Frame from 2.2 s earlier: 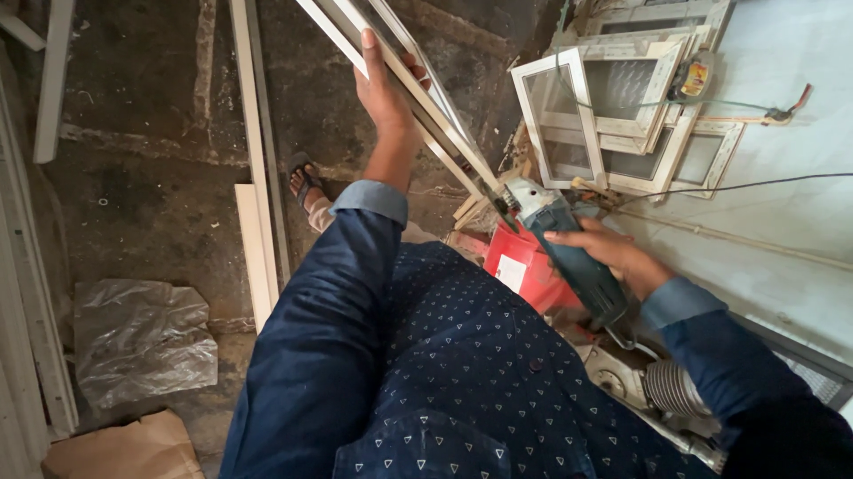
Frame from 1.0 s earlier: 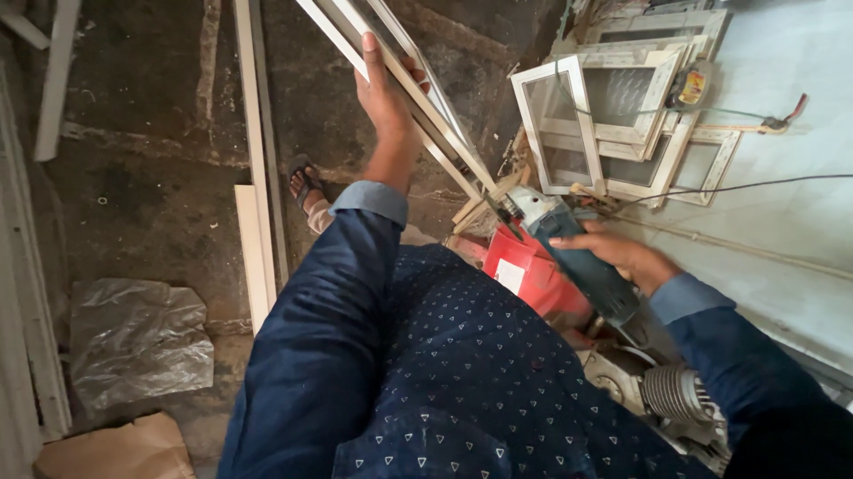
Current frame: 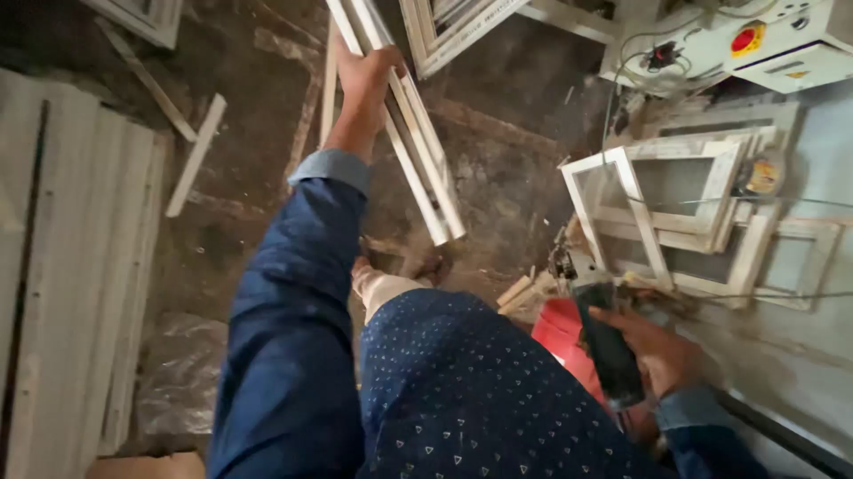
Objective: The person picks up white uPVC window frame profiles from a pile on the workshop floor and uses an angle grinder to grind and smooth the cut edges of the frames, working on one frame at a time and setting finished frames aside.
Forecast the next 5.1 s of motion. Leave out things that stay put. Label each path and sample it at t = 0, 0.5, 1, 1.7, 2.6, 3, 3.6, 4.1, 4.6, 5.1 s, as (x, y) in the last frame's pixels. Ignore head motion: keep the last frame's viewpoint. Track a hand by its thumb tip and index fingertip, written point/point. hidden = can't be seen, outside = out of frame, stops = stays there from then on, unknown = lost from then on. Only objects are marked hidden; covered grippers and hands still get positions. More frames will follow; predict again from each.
angle grinder: (604, 333) (594, 319) (582, 304) (578, 263) (584, 269) (587, 271) (588, 265) (584, 246) (576, 246) (598, 236)
white uPVC window frame: (393, 100) (426, 104) (452, 77) (451, 79) (462, 80) (465, 85) (453, 74) (462, 81) stops
left hand: (395, 49)/(368, 15) (456, 125)/(493, 85) (466, 102)/(511, 86) (470, 86)/(473, 51) (487, 112)/(485, 82) (494, 117)/(485, 86) (512, 146)/(520, 105) (526, 160)/(529, 121) stops
right hand: (594, 311)/(584, 320) (595, 307)/(583, 300) (577, 298)/(577, 286) (566, 267)/(572, 255) (571, 271)/(587, 253) (576, 274)/(587, 258) (574, 267)/(593, 253) (565, 251)/(584, 234) (559, 247)/(576, 230) (583, 257)/(614, 236)

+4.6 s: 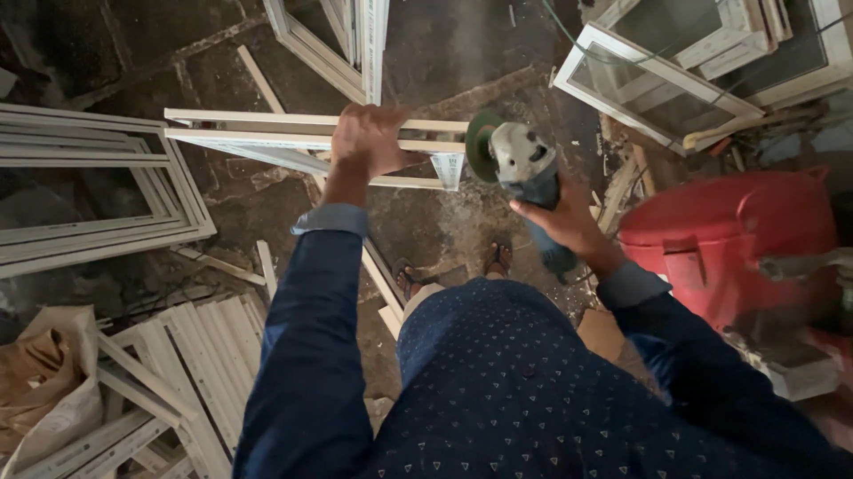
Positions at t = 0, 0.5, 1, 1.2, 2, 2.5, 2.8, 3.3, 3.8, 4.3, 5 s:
angle grinder: (533, 190) (536, 174) (548, 184) (524, 201) (523, 208) (517, 216) (516, 227) (513, 240) (521, 238) (548, 187) (572, 171)
white uPVC window frame: (327, 146) (326, 146) (329, 148) (331, 147) (334, 147) stops
left hand: (426, 161)/(409, 120) (429, 157)/(406, 128) (431, 158)/(404, 133) (433, 158)/(406, 133) (435, 161)/(412, 132) (437, 166)/(414, 136) (438, 172)/(417, 132) (444, 171)/(413, 141) (451, 169)/(419, 142) (455, 156)/(424, 138) (449, 166)/(428, 135)
right hand: (515, 204)/(525, 174) (532, 205)/(556, 160) (534, 207)/(543, 177) (511, 216)/(519, 194) (512, 216)/(518, 201) (509, 225)/(509, 211) (507, 233)/(512, 212) (503, 247)/(503, 232) (515, 244)/(517, 224) (543, 222)/(569, 182) (556, 195)/(579, 156)

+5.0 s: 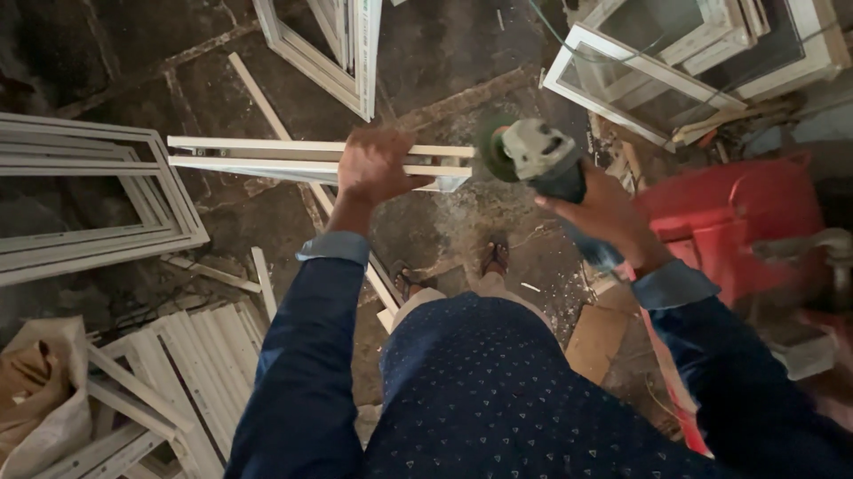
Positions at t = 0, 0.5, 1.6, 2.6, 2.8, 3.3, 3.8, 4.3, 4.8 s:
angle grinder: (553, 180) (570, 209) (595, 247) (543, 265) (533, 263) (539, 262) (556, 254) (531, 256) (529, 256)
white uPVC window frame: (324, 161) (317, 166) (354, 199) (376, 225) (375, 225) (374, 222) (371, 222) (365, 219) (359, 219)
left hand: (433, 178)/(411, 149) (340, 131)/(261, 145) (301, 213)/(315, 196) (313, 235)/(330, 210) (313, 234)/(329, 209) (314, 232)/(330, 207) (309, 229)/(331, 203) (306, 225)/(333, 202) (303, 225)/(331, 199)
right hand: (538, 204)/(559, 165) (559, 211)/(560, 199) (577, 250)/(580, 249) (521, 267)/(529, 263) (510, 266)/(515, 255) (518, 267)/(522, 253) (531, 258)/(541, 247) (506, 258)/(522, 250) (506, 257)/(521, 249)

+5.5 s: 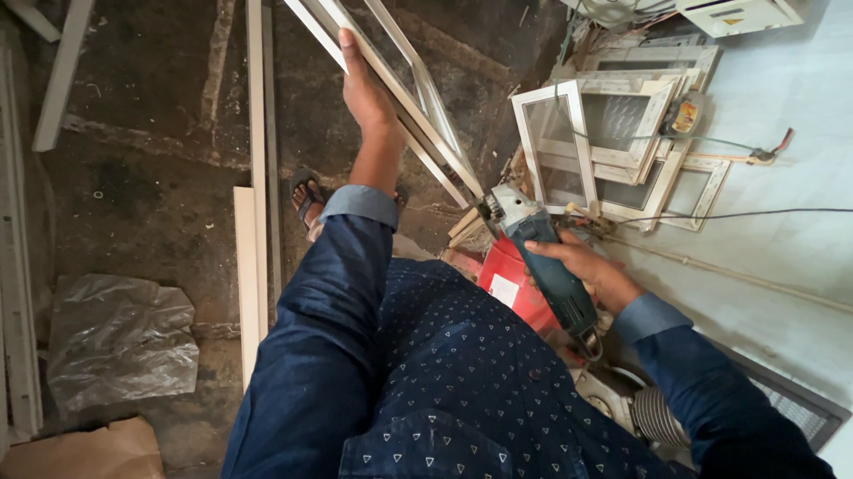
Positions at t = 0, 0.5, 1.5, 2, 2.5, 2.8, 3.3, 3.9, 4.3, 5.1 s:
angle grinder: (542, 257) (553, 264) (563, 262) (588, 248) (627, 187) (606, 154) (611, 100) (618, 72) (623, 49) (626, 136)
white uPVC window frame: (393, 90) (405, 94) (403, 87) (375, 20) outside outside outside outside outside outside
left hand: (344, 43)/(366, 41) (348, 35)/(384, 40) (348, 27)/(383, 52) outside/(410, 5) outside outside outside unknown
right hand: (531, 245)/(527, 245) (539, 251)/(534, 258) (553, 249)/(549, 264) (598, 232)/(572, 252) (630, 177)/(608, 181) (604, 144)/(590, 150) (607, 62)/(593, 72) outside (662, 3)/(639, 15) (637, 124)/(633, 124)

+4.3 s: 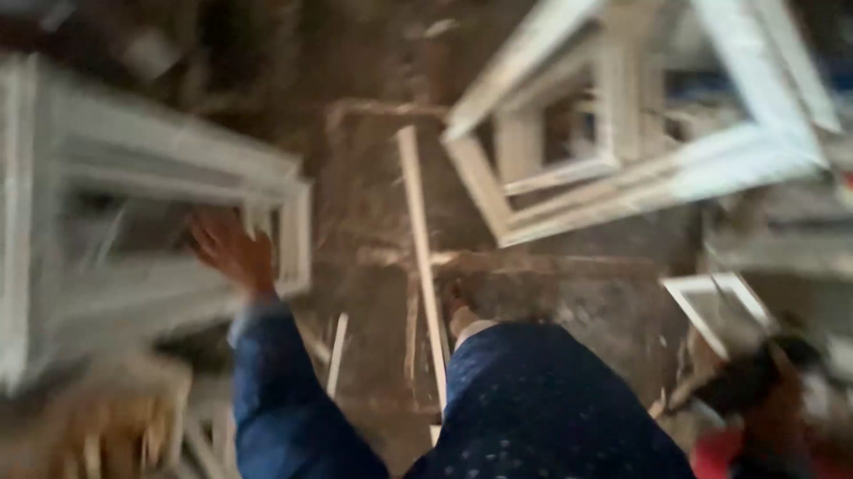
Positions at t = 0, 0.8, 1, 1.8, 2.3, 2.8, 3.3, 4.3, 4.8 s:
angle grinder: (746, 382) (796, 434) (800, 416) (747, 388) outside outside outside (708, 454) (705, 448)
white uPVC window frame: (626, 120) (664, 85) (645, 112) (544, 247) (565, 293) (533, 276) (538, 297) (536, 270) (544, 268)
left hand: (262, 209)/(232, 198) (817, 73)/(772, 68) (781, 79)/(740, 70) (556, 220)/(570, 219) (604, 328)/(597, 315) (555, 287)/(559, 263) (612, 396)/(606, 340) (620, 312)/(605, 314) (632, 310)/(616, 311)
right hand: (773, 338)/(752, 345) (806, 425)/(803, 410) (814, 409)/(811, 395) (757, 388)/(742, 380) outside/(763, 463) outside outside outside/(717, 447) (688, 472)/(711, 444)

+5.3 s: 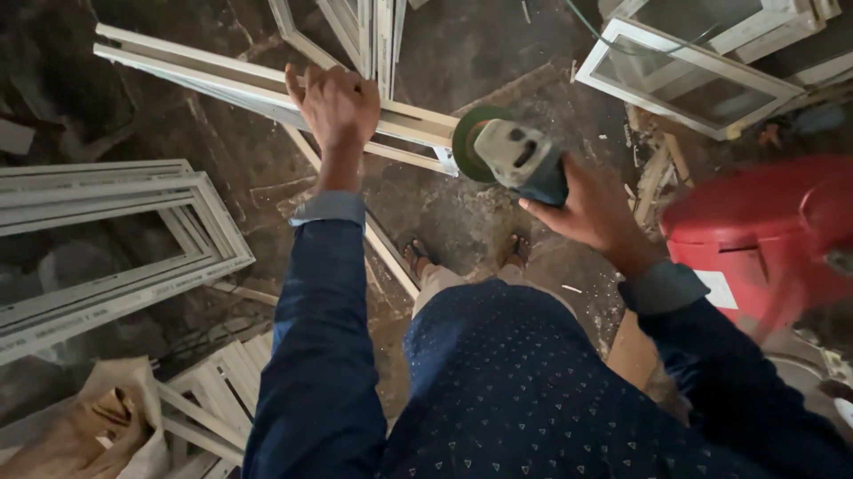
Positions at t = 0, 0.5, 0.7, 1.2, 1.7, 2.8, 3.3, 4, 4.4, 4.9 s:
angle grinder: (522, 162) (549, 175) (515, 187) (516, 197) (530, 191) (501, 204) (602, 180) (630, 221) (589, 256) (598, 290)
white uPVC window frame: (283, 97) (284, 100) (282, 101) (285, 100) (285, 99) (285, 94) (279, 94) (357, 184) (381, 226) (393, 236)
left hand: (363, 82)/(360, 96) (360, 86)/(358, 98) (357, 87)/(355, 100) (361, 87)/(357, 101) (360, 86)/(358, 102) (363, 79)/(362, 91) (327, 76)/(333, 82) (341, 200)/(360, 187) (351, 228)/(372, 214) (347, 229)/(371, 217)
right hand: (524, 204)/(542, 159) (529, 201)/(540, 172) (503, 214)/(514, 185) (501, 217)/(512, 196) (514, 215)/(531, 183) (489, 221)/(497, 201) (583, 196)/(600, 177) (618, 226)/(620, 224) (570, 265)/(571, 250) (579, 298)/(584, 287)

